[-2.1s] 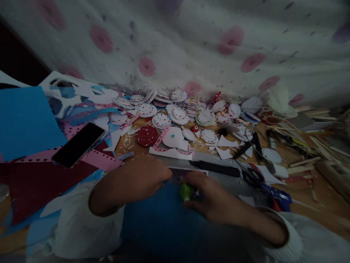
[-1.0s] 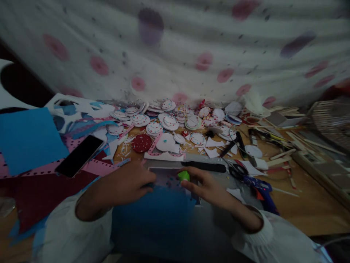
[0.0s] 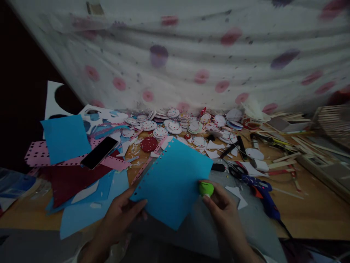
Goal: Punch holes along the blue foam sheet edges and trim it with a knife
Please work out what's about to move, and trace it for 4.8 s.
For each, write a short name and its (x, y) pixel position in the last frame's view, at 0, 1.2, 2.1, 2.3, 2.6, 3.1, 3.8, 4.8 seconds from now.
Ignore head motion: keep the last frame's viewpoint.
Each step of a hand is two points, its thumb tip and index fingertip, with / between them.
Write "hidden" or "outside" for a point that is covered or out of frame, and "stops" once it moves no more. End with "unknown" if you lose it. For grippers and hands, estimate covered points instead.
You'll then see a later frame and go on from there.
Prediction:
blue foam sheet with punched edges: (172, 183) (173, 187) (161, 198) (162, 195) (164, 190) (164, 191) (174, 199) (178, 190)
small green hole punch: (206, 189) (200, 178) (172, 169) (175, 167) (176, 163) (170, 166) hidden (166, 167)
left hand: (147, 198)/(148, 188) (149, 164)/(149, 157) (163, 174)/(164, 181) (159, 170)/(162, 174) (145, 172)/(144, 179) (144, 174)/(152, 168) unknown
right hand: (201, 195)/(199, 184) (196, 187)/(195, 177) (171, 178)/(169, 165) (174, 177)/(169, 162) (175, 174)/(174, 156) (172, 177)/(166, 161) (176, 170)/(177, 177) (176, 169)/(173, 173)

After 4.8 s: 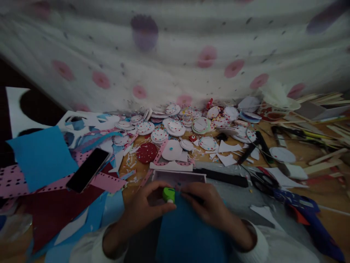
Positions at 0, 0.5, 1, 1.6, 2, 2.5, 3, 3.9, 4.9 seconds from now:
blue foam sheet with punched edges: (189, 234) (190, 239) (194, 242) (192, 240) (193, 239) (194, 238) (198, 242) (200, 237) (201, 241)
small green hole punch: (169, 195) (171, 195) (172, 194) (171, 188) (171, 195) (172, 194) (177, 195) stops
left hand: (174, 204)/(171, 189) (176, 204)/(174, 188) (178, 202)/(176, 188) (177, 194)/(176, 185) (177, 204)/(173, 186) (176, 198)/(174, 186) (177, 201)/(182, 186) (180, 207)/(179, 187) (176, 202)/(182, 193)
right hand: (183, 195)/(179, 199) (182, 194)/(180, 196) (183, 193)/(181, 196) (183, 192)/(181, 193) (186, 191)/(183, 193) (187, 189)/(185, 193) (178, 216)/(176, 185) (187, 190)/(187, 195) (178, 214)/(171, 192)

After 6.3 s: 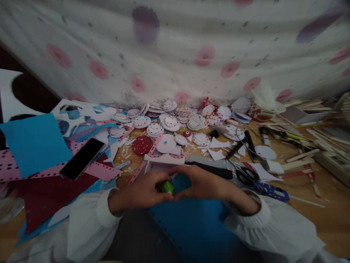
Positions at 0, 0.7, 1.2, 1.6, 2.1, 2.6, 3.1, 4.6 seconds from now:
blue foam sheet with punched edges: (192, 221) (197, 223) (196, 220) (193, 228) (188, 224) (186, 221) (163, 223) (154, 206)
small green hole punch: (167, 187) (168, 189) (167, 190) (166, 188) (182, 175) (191, 177) (181, 182) (168, 171)
left hand: (173, 197)/(171, 191) (171, 196)/(174, 191) (174, 202)/(174, 190) (174, 199)/(176, 176) (165, 181)/(162, 183) (162, 175)/(169, 171) (167, 180)/(151, 189) (159, 176)/(171, 161)
right hand: (176, 196)/(168, 177) (173, 203)/(172, 184) (184, 184)/(175, 181) (177, 194)/(161, 183) (181, 183)/(178, 170) (190, 183)/(186, 171) (182, 193)/(178, 176) (165, 185)/(164, 171)

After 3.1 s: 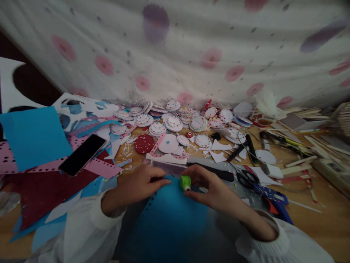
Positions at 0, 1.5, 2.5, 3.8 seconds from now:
blue foam sheet with punched edges: (167, 223) (159, 205) (159, 208) (158, 213)
small green hole punch: (185, 183) (173, 171) (173, 176) (171, 178)
left hand: (171, 180)/(155, 188) (163, 176)/(175, 161) (177, 191)/(164, 182) (174, 192)/(164, 182)
right hand: (186, 193)/(182, 176) (170, 185)/(168, 171) (172, 183)/(169, 176) (171, 184)/(168, 179)

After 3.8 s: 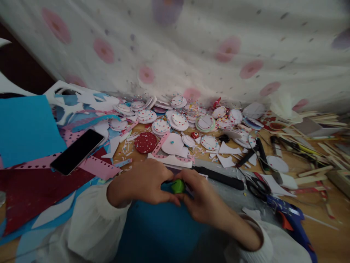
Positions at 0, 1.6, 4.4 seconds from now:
blue foam sheet with punched edges: (161, 228) (161, 223) (174, 219)
small green hole punch: (177, 186) (179, 184) (196, 204)
right hand: (177, 192)/(174, 186) (177, 193)/(175, 183) (191, 211)/(192, 199)

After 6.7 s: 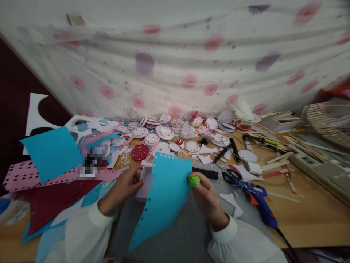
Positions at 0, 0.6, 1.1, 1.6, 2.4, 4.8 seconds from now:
blue foam sheet with punched edges: (164, 194) (155, 213) (166, 224) (163, 228) (162, 228) (164, 216)
small green hole punch: (194, 181) (176, 192) (193, 186) (197, 179) stops
shallow white box tray: (145, 183) (134, 155) stops
left hand: (144, 179)/(147, 172) (119, 156)/(117, 151) (158, 185)/(161, 188) (161, 189)/(164, 188) (150, 196)/(157, 189) (108, 155)/(96, 157)
right hand: (197, 184)/(190, 178) (171, 198)/(173, 191) (190, 191)/(188, 183) (175, 193)/(170, 190) (180, 195)/(171, 193) (180, 192)/(169, 191)

